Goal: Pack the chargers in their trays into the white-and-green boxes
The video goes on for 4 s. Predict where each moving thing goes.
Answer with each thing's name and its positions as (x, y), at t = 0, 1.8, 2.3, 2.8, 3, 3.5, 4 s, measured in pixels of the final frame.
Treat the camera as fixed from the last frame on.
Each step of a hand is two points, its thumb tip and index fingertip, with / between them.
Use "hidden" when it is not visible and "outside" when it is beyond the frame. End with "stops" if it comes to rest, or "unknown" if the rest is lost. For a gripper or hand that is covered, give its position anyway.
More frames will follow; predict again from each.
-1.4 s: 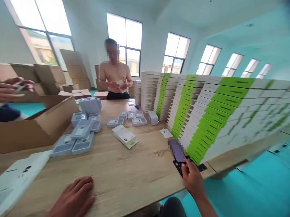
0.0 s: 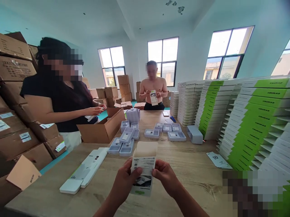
white-and-green charger box: (143, 172) (140, 156) (143, 157) (139, 154) (134, 153) (128, 150) (142, 154)
white instruction card with battery icon: (218, 160) hidden (142, 169) hidden hidden hidden hidden
plastic tray with white charger: (127, 134) (127, 134) (127, 134) (127, 134) (127, 134) (129, 135) (157, 161)
left hand: (141, 167)/(141, 162) (140, 158)/(137, 158) (137, 159)/(138, 153) (131, 157)/(131, 150) (127, 155)/(125, 149) (122, 151)/(120, 146) (132, 157)/(134, 151)

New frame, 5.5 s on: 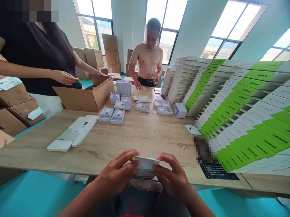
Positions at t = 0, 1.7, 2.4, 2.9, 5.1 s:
white-and-green charger box: (145, 167) (155, 159) (158, 145) (158, 149) (158, 134)
small stack of empty plastic trays: (180, 110) (180, 110) (180, 110) (180, 110) (154, 116)
right hand: (160, 171)/(154, 169) (158, 181)/(167, 150) (153, 170)/(172, 149) (166, 153)/(166, 145) (163, 113)/(160, 117)

